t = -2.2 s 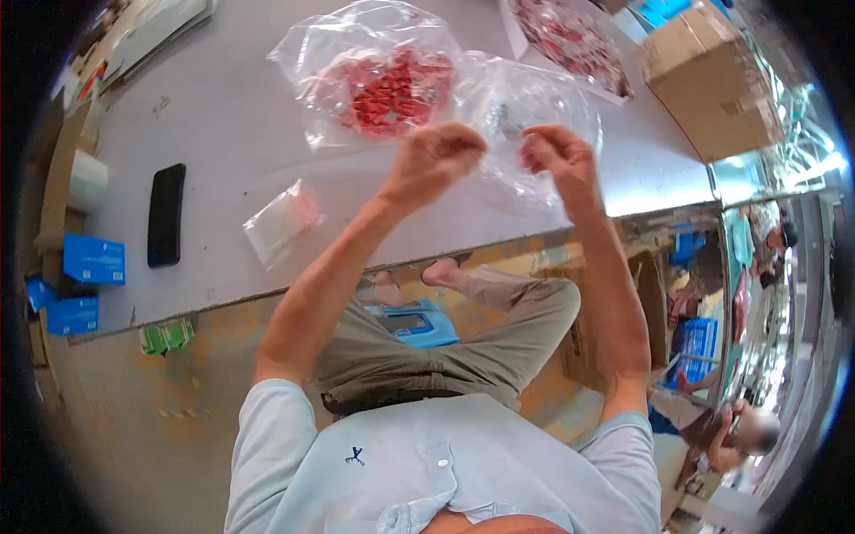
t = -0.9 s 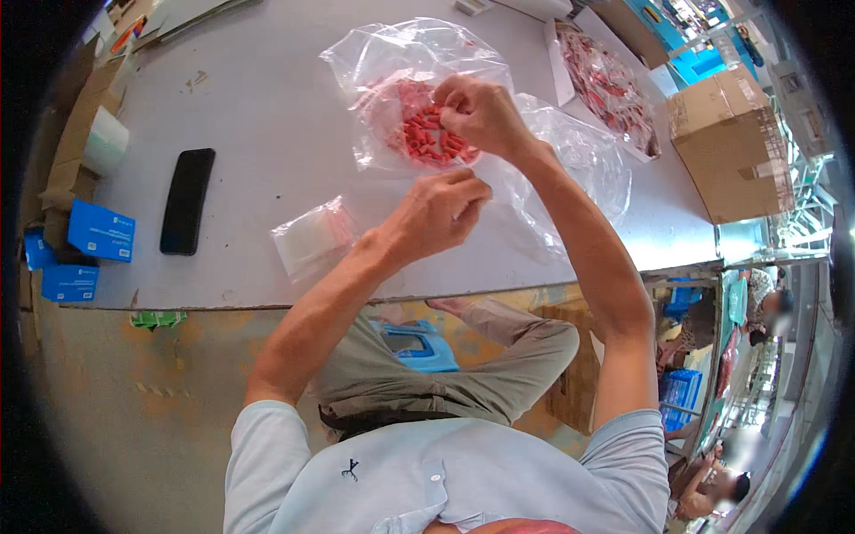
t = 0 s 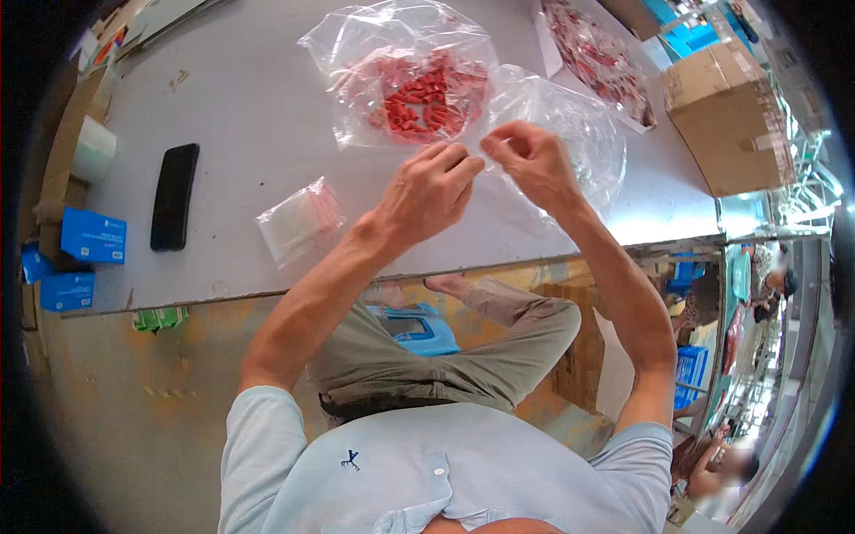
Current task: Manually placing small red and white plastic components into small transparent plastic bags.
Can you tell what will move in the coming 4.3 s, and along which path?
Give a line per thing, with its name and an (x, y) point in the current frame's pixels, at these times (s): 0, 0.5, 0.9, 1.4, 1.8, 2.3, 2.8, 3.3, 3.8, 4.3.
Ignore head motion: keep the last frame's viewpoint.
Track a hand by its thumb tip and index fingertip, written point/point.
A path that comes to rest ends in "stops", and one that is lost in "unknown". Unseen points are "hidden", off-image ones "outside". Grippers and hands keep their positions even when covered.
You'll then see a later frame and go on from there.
small clear zip bag: (486, 168) (488, 167) (483, 167) (480, 153) (483, 165) (487, 180) (475, 189) (468, 195) (473, 189) (478, 185)
small red plastic piece: hidden hidden hidden (501, 137) (493, 161) (484, 191) (470, 198) (461, 204) (471, 194) hidden
left hand: (470, 174)/(479, 167) (475, 180)/(483, 172) (474, 175)/(478, 171) (467, 162)/(474, 159) (468, 165)/(473, 158) (479, 172)/(480, 152) (468, 176)/(469, 170) (463, 181)/(465, 179) (464, 176)/(462, 171) (476, 173)/(474, 167)
right hand: (481, 154)/(485, 149) (420, 110)/(412, 103) (420, 106)/(408, 102) (511, 131)/(498, 128) (514, 138)/(510, 124) (504, 164)/(498, 164) (490, 173)/(487, 169) (484, 182)/(482, 179) (496, 183)/(494, 181) (495, 181)/(489, 179)

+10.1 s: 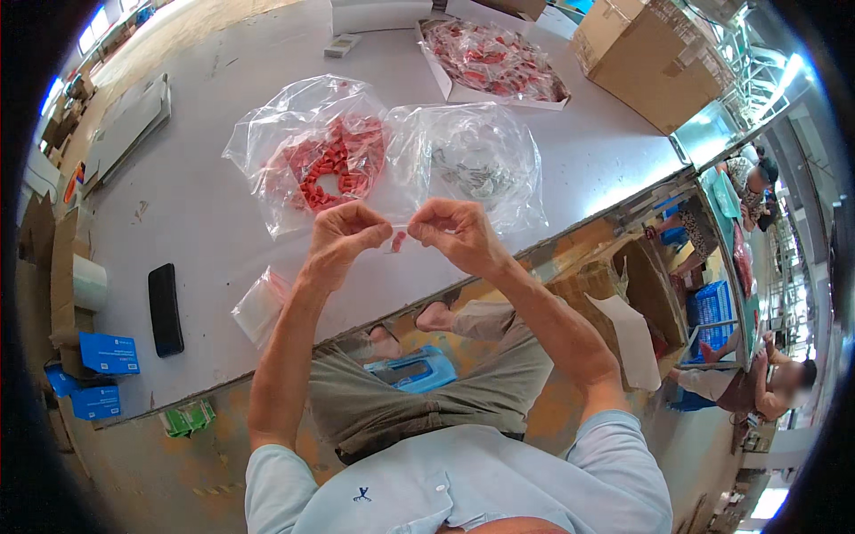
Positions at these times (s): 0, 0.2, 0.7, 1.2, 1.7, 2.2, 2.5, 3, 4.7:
small clear zip bag: (398, 238) (400, 243) (480, 132) hidden hidden hidden hidden hidden hidden
small clear zip bag: hidden hidden hidden hidden hidden (298, 272) (320, 233) (385, 272) (391, 231)
small red plastic piece: (398, 240) (422, 207) (478, 135) hidden hidden hidden hidden hidden hidden
left hand: (388, 233)/(385, 229) (392, 239)/(389, 234) (386, 224)/(386, 220) (385, 239)/(385, 238) (304, 346)/(296, 341) (296, 331)/(283, 309) (287, 328)/(273, 308) (380, 279)/(378, 267) (384, 236)/(386, 237)
right hand: (410, 230)/(410, 229) (405, 236)/(407, 229) (502, 125)/(494, 123) (471, 120)/(468, 118) (321, 278)/(312, 273) (305, 265)/(308, 266) (335, 234)/(332, 234) (399, 267)/(389, 263) (397, 229)/(398, 236)

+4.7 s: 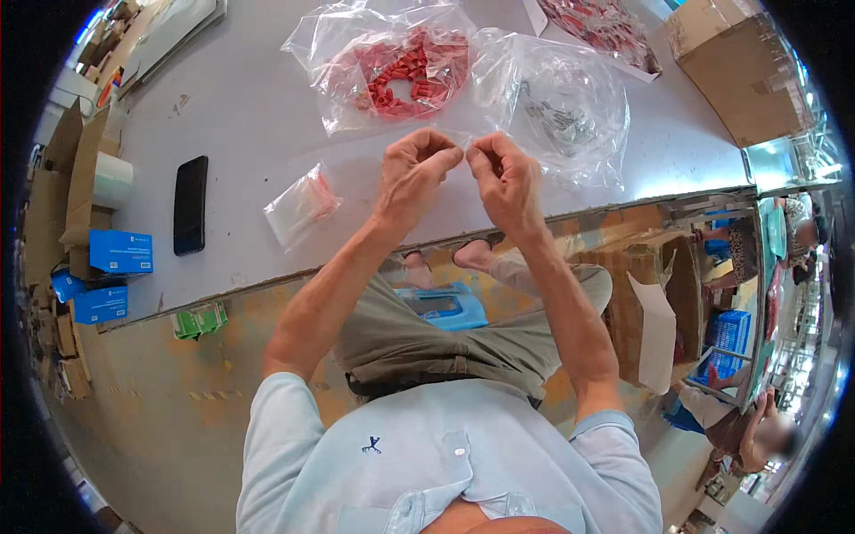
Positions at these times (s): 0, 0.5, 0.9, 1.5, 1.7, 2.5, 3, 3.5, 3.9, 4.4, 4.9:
small clear zip bag: (464, 150) (462, 152) (462, 151) (483, 157) (485, 149) (499, 129) (499, 130) (498, 127) (498, 127) (492, 125) (486, 128)
left hand: (455, 152)/(456, 155) (455, 149)/(456, 151) (443, 137)/(440, 139) (469, 170)/(476, 161) (478, 160)/(481, 150) (484, 140)/(486, 133) (486, 140)/(488, 132) (485, 137)/(486, 130) (483, 136)/(487, 127) (482, 135)/(485, 127) (478, 122)/(479, 118)
right hand: (471, 148)/(470, 156) (470, 143)/(465, 158) (476, 153)/(479, 161) (494, 159)/(496, 165) (555, 135)/(551, 129) (560, 114)/(559, 113) (562, 103)/(561, 105) (567, 97)/(563, 101) (525, 106)/(520, 107) (502, 121)/(493, 111) (558, 106)/(559, 101)

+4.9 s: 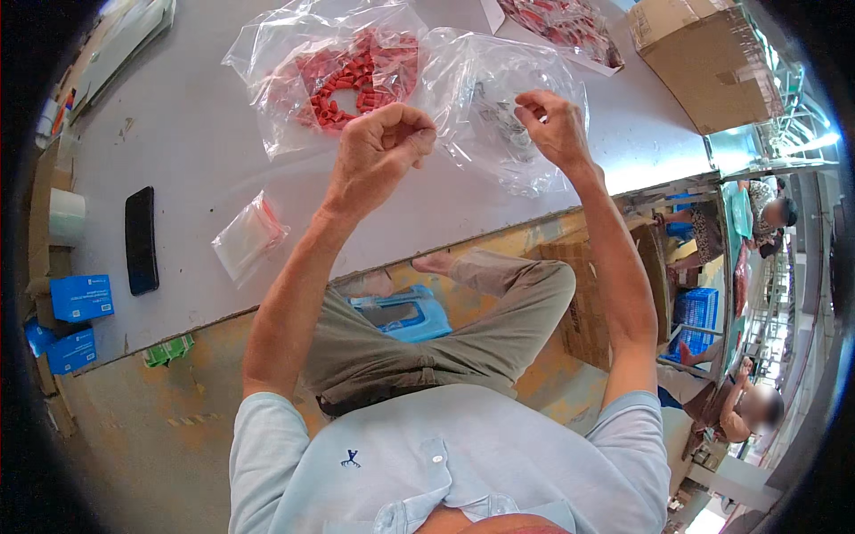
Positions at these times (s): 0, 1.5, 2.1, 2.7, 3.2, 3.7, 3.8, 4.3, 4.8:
small clear zip bag: (440, 140) (455, 163) (396, 145) (379, 124) (402, 142) (384, 128) (381, 123) (387, 124) (395, 143)
left hand: (430, 135)/(432, 130) (434, 169)/(438, 163) (383, 156)/(386, 148) (377, 143)/(382, 131) (392, 160)/(393, 154) (379, 147)/(381, 140) (378, 143)/(380, 134) (379, 142)/(385, 134) (377, 138)/(378, 124)
right hand: (517, 109)/(518, 103) (449, 78)/(439, 68) (344, 97)/(340, 89) (390, 119)/(394, 109) (368, 82)/(360, 79) (369, 80)/(363, 78) (375, 76)/(374, 73) (392, 110)/(398, 103) (410, 128)/(408, 125)

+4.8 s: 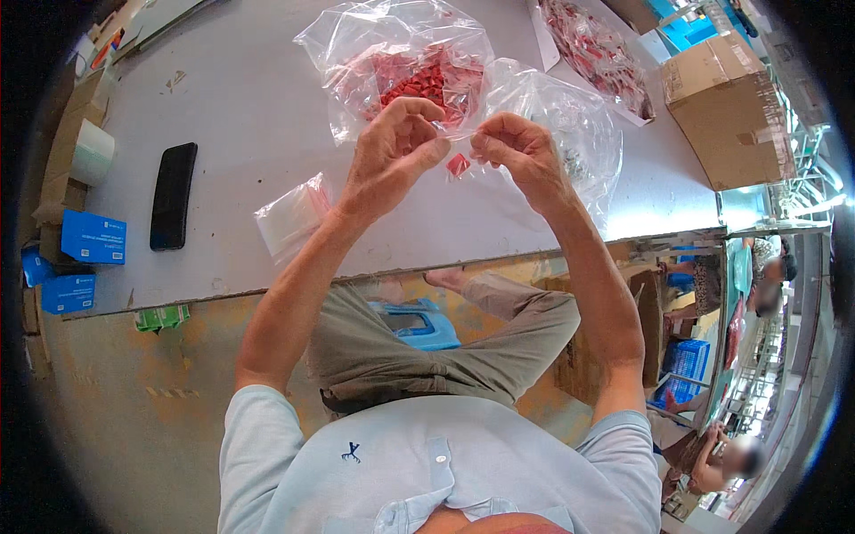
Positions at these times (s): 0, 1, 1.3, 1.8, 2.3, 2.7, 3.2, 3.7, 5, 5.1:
small clear zip bag: (458, 155) (444, 150) (437, 175) (448, 185) (600, 99) hidden hidden hidden hidden hidden
small clear zip bag: hidden hidden hidden hidden hidden hidden hidden (326, 196) (327, 179) (342, 166)
left hand: (444, 146)/(446, 133) (438, 136)/(444, 132) (436, 160)/(439, 157) (441, 172)/(443, 164) (443, 170)/(443, 165) (424, 269)/(430, 260) (304, 251)/(301, 236) (309, 249)/(305, 227) stops
right hand: (474, 143)/(471, 141) (459, 135)/(454, 133) (453, 159)/(450, 159) (462, 182)/(460, 176) (607, 91)/(600, 90) (467, 187)/(460, 184) (336, 192)/(342, 184) (337, 193)/(339, 190) (344, 175)/(343, 176) (356, 162)/(353, 163)

